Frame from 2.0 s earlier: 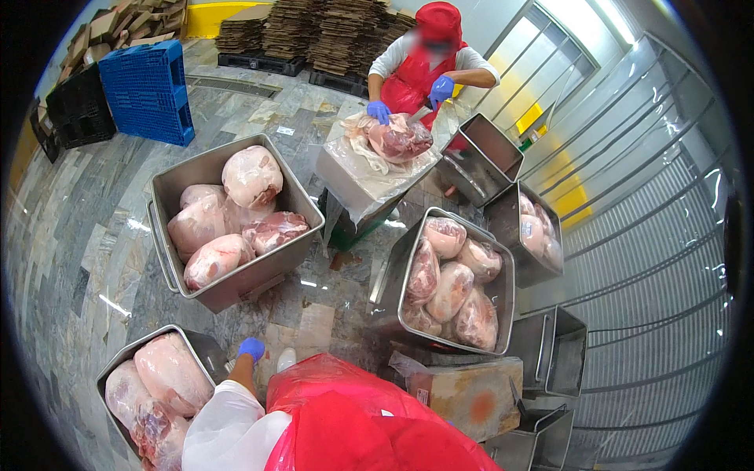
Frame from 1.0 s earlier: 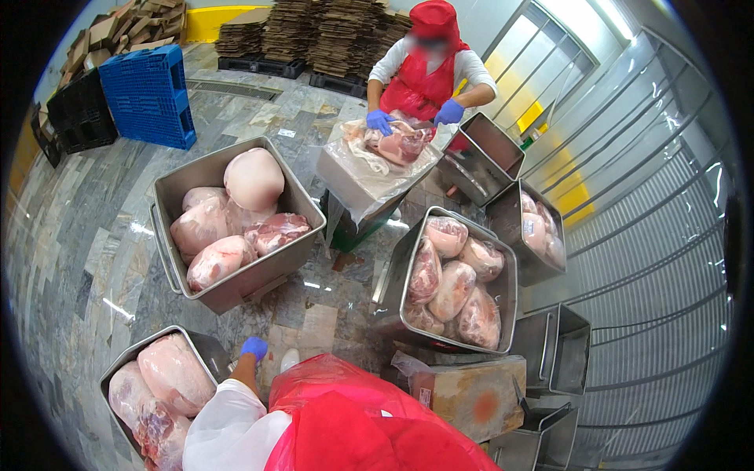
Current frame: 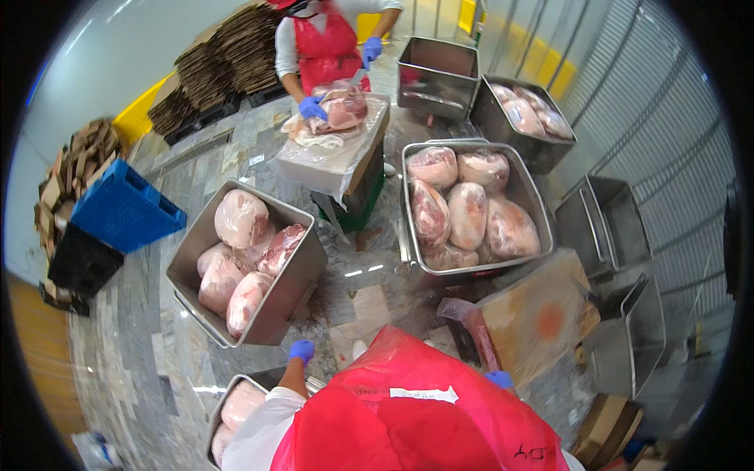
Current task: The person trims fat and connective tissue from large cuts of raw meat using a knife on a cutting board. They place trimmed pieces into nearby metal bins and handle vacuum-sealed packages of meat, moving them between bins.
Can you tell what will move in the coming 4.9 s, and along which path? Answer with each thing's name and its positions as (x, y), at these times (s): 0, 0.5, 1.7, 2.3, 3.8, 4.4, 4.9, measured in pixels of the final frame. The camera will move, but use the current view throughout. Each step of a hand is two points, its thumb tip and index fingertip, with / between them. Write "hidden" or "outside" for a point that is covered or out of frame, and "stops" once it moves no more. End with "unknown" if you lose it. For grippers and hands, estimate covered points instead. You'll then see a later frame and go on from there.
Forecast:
left hand: (312, 346)/(314, 349) (313, 329)/(313, 332) (296, 364)/(294, 368) (310, 331)/(308, 334) (269, 372)/(267, 372) (279, 388)/(275, 388) (322, 320)/(321, 324)
right hand: (486, 379)/(488, 379) (515, 363)/(525, 362) (512, 300)/(521, 293) (499, 266)/(509, 259) (560, 296)/(572, 299) (536, 323)/(552, 319) (484, 300)/(497, 284)

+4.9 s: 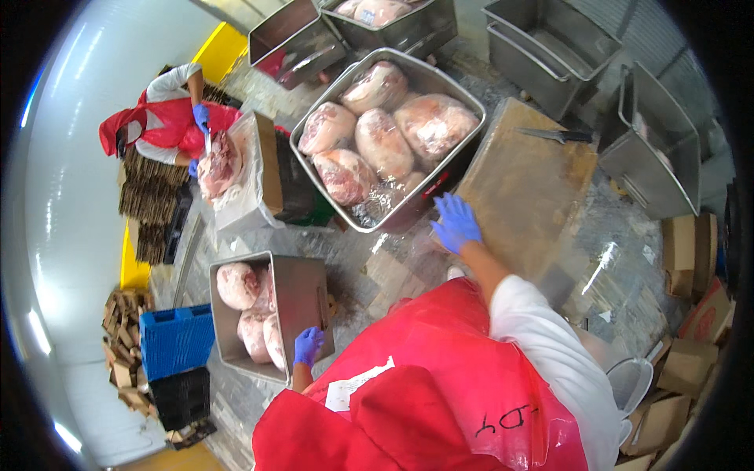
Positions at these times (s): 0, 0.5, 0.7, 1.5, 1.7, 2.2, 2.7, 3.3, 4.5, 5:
large raw pork leg: hidden (667, 168) (667, 168) (667, 168) (667, 168) (667, 168) (667, 168) (667, 168) (653, 182) (652, 191)
clear plastic meat bag with label: hidden hidden hidden (665, 168) (665, 168) (665, 168) (665, 168) (665, 168) (654, 183) (652, 192)
left hand: (316, 326)/(320, 328) (362, 291)/(363, 298) (393, 255)/(391, 256) (487, 245)/(471, 246) (483, 237)/(468, 243) (475, 204)/(461, 210) (639, 114)/(635, 112) (654, 161)/(649, 160) (632, 170)/(636, 177) (620, 184)/(624, 191)
right hand: (439, 225)/(444, 198) (555, 362)/(572, 364) (553, 373)/(572, 372) (609, 327)/(612, 323) (625, 309)/(625, 306) (639, 323)/(636, 324) (683, 231)/(679, 238) (669, 185)/(671, 188) (660, 175)/(659, 183) (661, 182)/(660, 186)

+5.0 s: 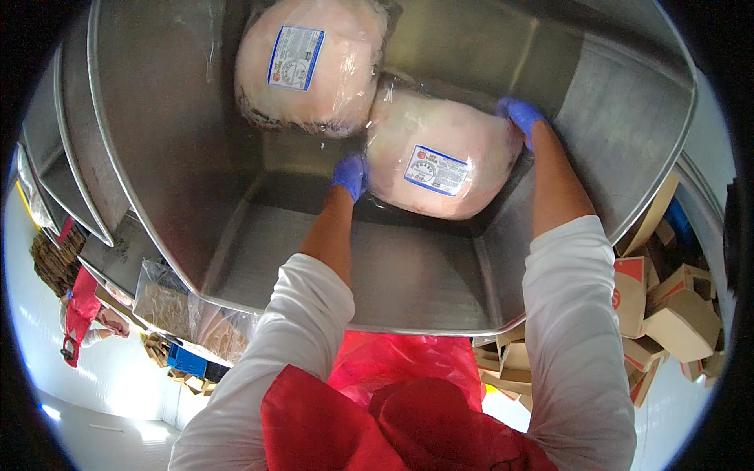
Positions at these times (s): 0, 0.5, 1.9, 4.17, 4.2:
large raw pork leg: (439, 155) (439, 146) (240, 397) (197, 396) (198, 396)
clear plastic meat bag with label: (438, 160) (437, 154) (245, 397) (197, 391) (197, 391)
left hand: (353, 151)/(369, 157) (359, 136)/(378, 138) (232, 349)/(235, 342) (226, 400)/(217, 394) (225, 399)/(216, 393)
right hand: (498, 100)/(494, 111) (500, 103)/(490, 111) (219, 429)/(199, 409) (193, 378)/(165, 363) (192, 376)/(164, 362)

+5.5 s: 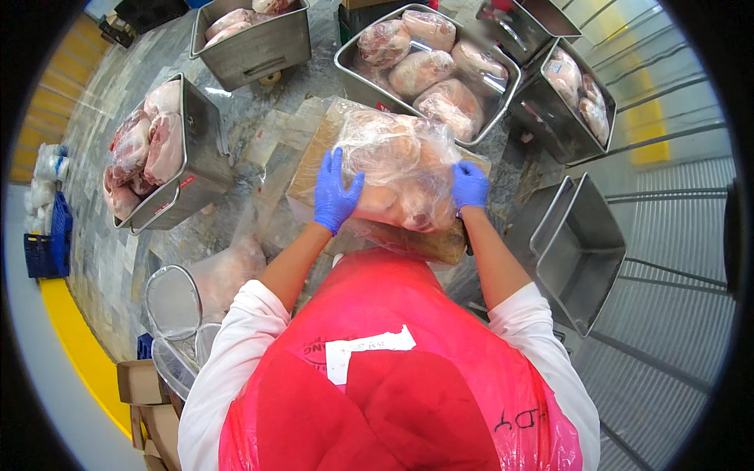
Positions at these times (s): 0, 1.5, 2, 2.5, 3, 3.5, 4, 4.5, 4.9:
large raw pork leg: (397, 168) (403, 181) (384, 179) (386, 175) (392, 173) stops
clear plastic meat bag with label: (401, 165) (420, 143) (337, 196) (362, 185) (363, 195) (367, 191) (410, 202) (409, 208) (400, 198)
left hand: (360, 176)/(336, 150) (388, 105)/(392, 96) (258, 251)/(263, 246) (319, 184)/(302, 155) (330, 196)/(328, 191) (335, 203)/(331, 199) (335, 199)/(332, 194) (368, 166)/(369, 165) (370, 167)/(370, 166)
right hand: (454, 167)/(463, 159) (474, 94)/(468, 85) (413, 203)/(421, 168) (374, 211)/(359, 189) (379, 180)/(383, 177) (386, 168)/(393, 165) (480, 261)/(481, 263) (485, 270)/(483, 275) (485, 233)/(484, 233)

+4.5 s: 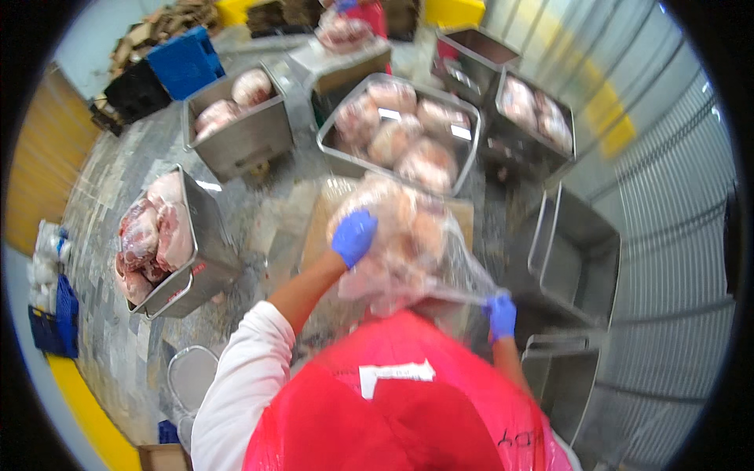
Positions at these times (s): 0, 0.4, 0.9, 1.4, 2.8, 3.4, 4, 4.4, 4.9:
large raw pork leg: (391, 235) (391, 235) (391, 235) (390, 239) (384, 246) (400, 243) (396, 244) (375, 256) (376, 213)
clear plastic meat bag with label: (412, 259) (402, 252) (380, 248) (394, 257) (385, 253) (396, 248) (395, 248) (374, 267) (367, 255)
left hand: (370, 229)/(370, 228) (372, 230)/(371, 229) (271, 222)/(267, 224) (337, 237)/(346, 242) (323, 261)/(326, 261) (338, 233)/(349, 235) (356, 278)/(360, 272) (318, 278)/(319, 284) (318, 256)/(314, 267)
right hand: (493, 299)/(492, 303) (484, 266)/(483, 265) (491, 274)/(495, 279) (467, 255)/(475, 246) (446, 276)/(441, 284) (448, 279)/(439, 276) (453, 247)/(436, 248) (436, 267)/(418, 267) (415, 282)/(409, 294)

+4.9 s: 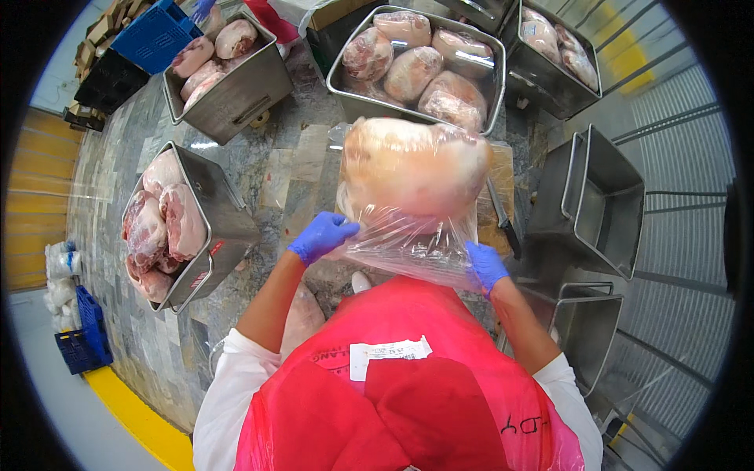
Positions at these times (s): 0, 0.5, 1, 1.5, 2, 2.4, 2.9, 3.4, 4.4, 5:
large raw pork leg: (415, 168) (421, 176) (422, 177) (427, 175) (427, 175) (427, 175) (405, 183) (451, 161) (429, 172) (429, 171)
clear plastic meat bag with label: (410, 218) (384, 222) (366, 214) (358, 209) (349, 198) (358, 206) (351, 208) (350, 189) (284, 258) (292, 267)
left hand: (357, 228)/(353, 240) (326, 224)/(331, 230) (316, 216)/(317, 220) (359, 196)/(362, 189) (353, 192)/(364, 190) (359, 191)/(364, 192) (345, 185)/(352, 187) (306, 184)/(315, 172) (221, 268)/(230, 263) (233, 272)/(238, 260)
right hand: (463, 242)/(457, 254) (433, 268)/(434, 267) (427, 192)/(434, 189) (377, 207)/(377, 202) (467, 203)/(469, 191) (500, 235)/(509, 230) (436, 195)/(455, 175) (483, 148)/(481, 135) (403, 180)/(396, 166) (444, 170)/(452, 172)

